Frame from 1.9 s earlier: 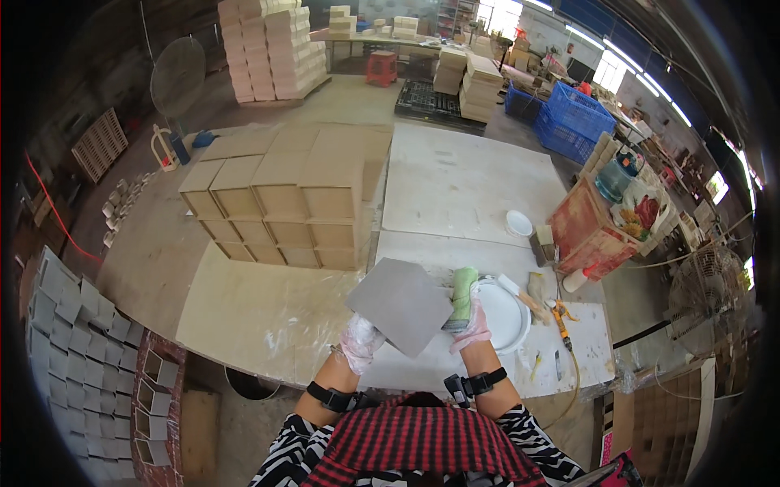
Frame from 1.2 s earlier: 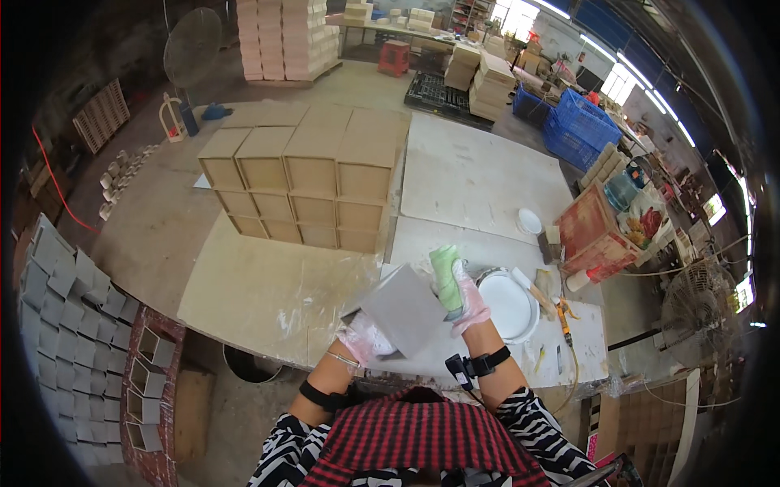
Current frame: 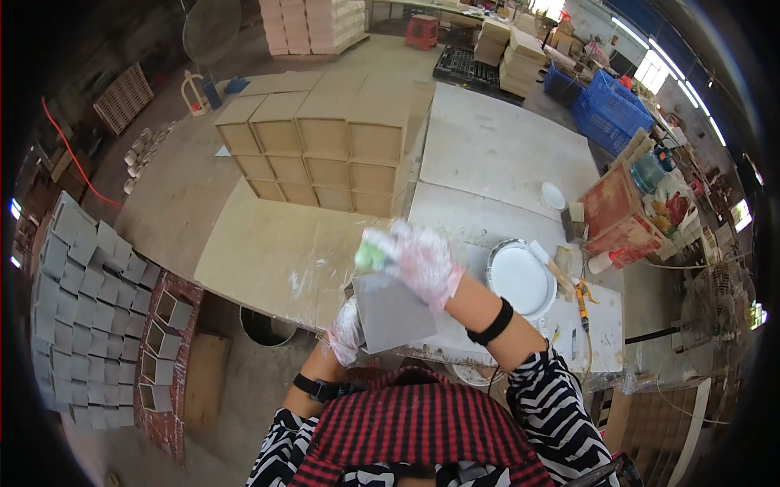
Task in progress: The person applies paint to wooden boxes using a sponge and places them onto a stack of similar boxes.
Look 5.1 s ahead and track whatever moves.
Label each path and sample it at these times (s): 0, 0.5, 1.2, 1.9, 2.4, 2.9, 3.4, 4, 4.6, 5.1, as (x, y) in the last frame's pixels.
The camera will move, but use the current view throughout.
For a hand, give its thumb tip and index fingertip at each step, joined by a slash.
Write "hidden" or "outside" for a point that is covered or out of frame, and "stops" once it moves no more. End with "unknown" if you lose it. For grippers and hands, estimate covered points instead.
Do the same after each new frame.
white-painted wooden box: (390, 312) (375, 311) (282, 300) (219, 276) (219, 274) (233, 301) (231, 316) (192, 347) (165, 442) (158, 429)
green sponge: (374, 253) (384, 236) (290, 248) (213, 237) (152, 310) (179, 289) (186, 303) (202, 270) (200, 311) (209, 307)
left hand: (373, 290)/(394, 283) (358, 300)/(370, 288) (262, 300)/(281, 283) (204, 285)/(218, 271) (202, 293)/(211, 280) (206, 292)/(216, 276) (202, 304)/(211, 289) (172, 354)/(177, 341) (151, 434)/(157, 427) (155, 427)/(158, 422)
right hand: (382, 262)/(373, 235) (383, 248)/(382, 217) (283, 256)/(286, 231) (207, 237)/(216, 213) (159, 315)/(149, 285) (185, 292)/(174, 271) (190, 302)/(180, 288) (195, 268)/(196, 255) (195, 308)/(194, 302) (205, 305)/(204, 297)

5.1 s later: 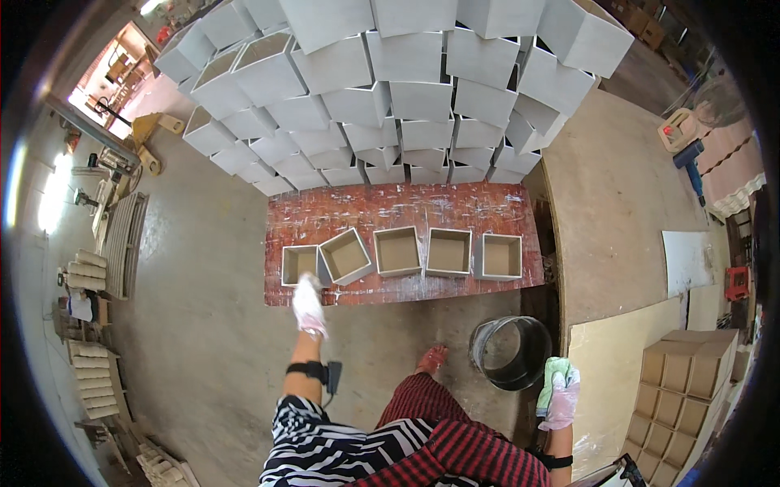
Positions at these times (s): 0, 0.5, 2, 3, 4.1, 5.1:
green sponge: (553, 382) (546, 450) outside outside outside outside
brown wooden box: (671, 473) (671, 473) (672, 475) outside outside outside
left hand: (304, 280)/(315, 279) (460, 351)/(465, 346) unknown
right hand: (555, 375)/(559, 361) (554, 449)/(563, 440) outside outside outside outside

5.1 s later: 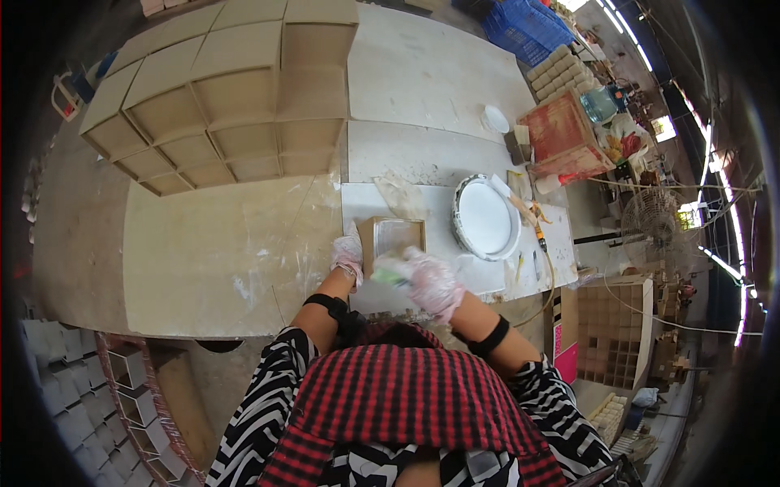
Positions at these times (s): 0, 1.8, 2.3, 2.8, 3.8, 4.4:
green sponge: (390, 273) (428, 247) (435, 280) (417, 273) (392, 253) (405, 265)
right hand: (402, 285)/(388, 268) (432, 260)/(426, 251) (436, 290)/(429, 274) (424, 264)/(423, 260) (392, 262)/(386, 250) (417, 270)/(409, 269)

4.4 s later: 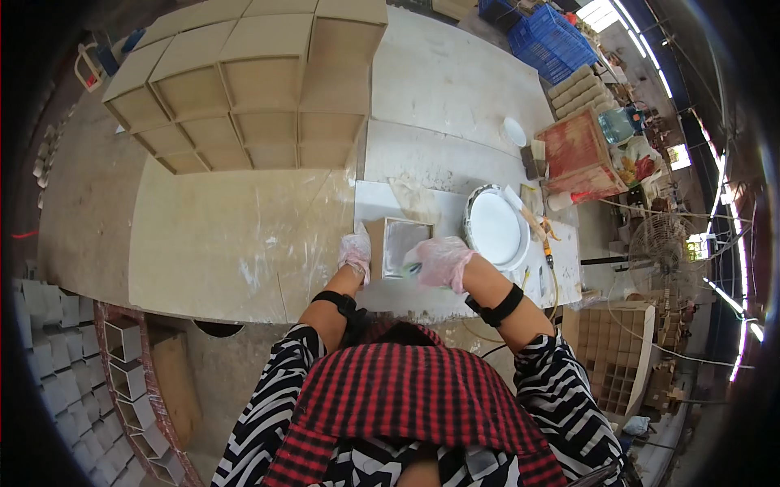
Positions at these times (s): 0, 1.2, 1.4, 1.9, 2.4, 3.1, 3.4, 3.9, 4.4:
green sponge: (411, 267) (428, 257) (427, 243) (428, 271) (441, 235) (425, 233) (409, 230) (395, 224) (407, 248)
right hand: (422, 273)/(415, 271) (439, 259)/(439, 257) (439, 255)/(437, 247) (431, 277)/(428, 269) (442, 242)/(437, 237) (441, 260)/(439, 248) (410, 230)/(414, 223) (397, 226)/(401, 215) (403, 258)/(399, 245)

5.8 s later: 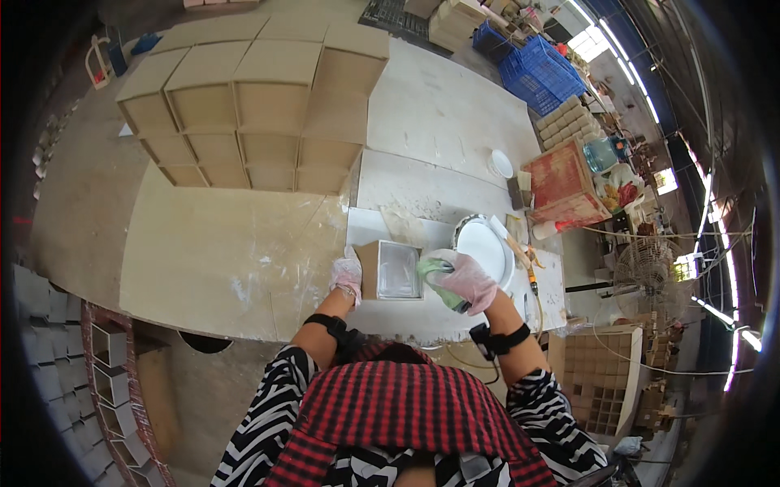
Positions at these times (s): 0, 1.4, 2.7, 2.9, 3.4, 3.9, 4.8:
green sponge: (439, 276) (409, 258) (384, 311) (369, 303) (400, 276) (347, 274) (343, 256)
brown wooden box: (391, 269) (374, 284) (377, 280) (377, 278) (373, 277) (372, 283) (367, 282)
left hand: (348, 247)/(349, 258) (380, 316)/(375, 271) (360, 306)/(351, 263) (361, 310)/(354, 263) (381, 334)/(391, 304) (384, 323)/(390, 302) (384, 318)/(382, 307)
right hand: (431, 276)/(425, 265) (407, 264)/(410, 253) (379, 326)/(370, 312) (379, 317)/(362, 306) (402, 291)/(390, 281) (352, 271)/(350, 264) (359, 257)/(353, 251)

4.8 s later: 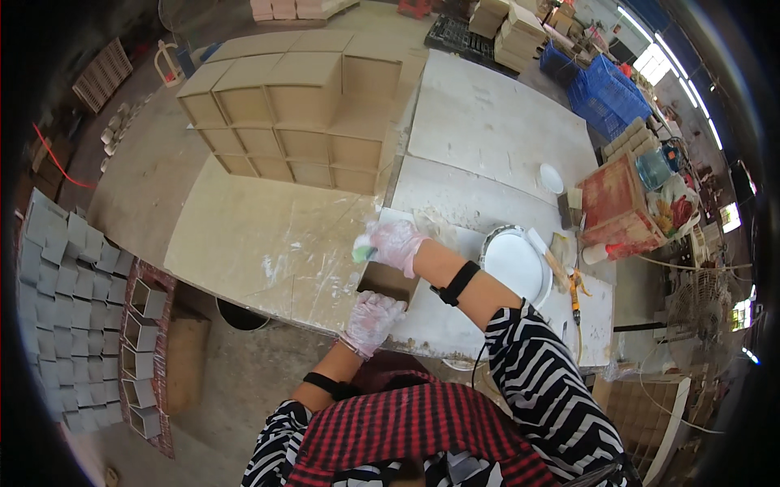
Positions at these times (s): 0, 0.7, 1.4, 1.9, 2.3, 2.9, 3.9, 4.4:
green sponge: (363, 248) (449, 261) (417, 315) (471, 318) (501, 308) (511, 281) (525, 288) (441, 297)
brown wooden box: (389, 280) (393, 276) (388, 274) (400, 268) (414, 271) (405, 284) (438, 281) (432, 278)
left hand: (400, 318)/(400, 307) (401, 316)/(399, 309) (396, 316)/(394, 303) (393, 283)/(391, 276) (390, 272)/(392, 259) (382, 312)/(388, 300) (424, 265)/(434, 267) (424, 251)/(442, 250)
right hand: (378, 251)/(375, 245) (449, 263)/(438, 260) (418, 320)/(414, 302) (484, 306)/(473, 297) (512, 296)/(500, 288) (514, 293)/(515, 286) (527, 284)/(522, 274) (446, 309)/(437, 291)

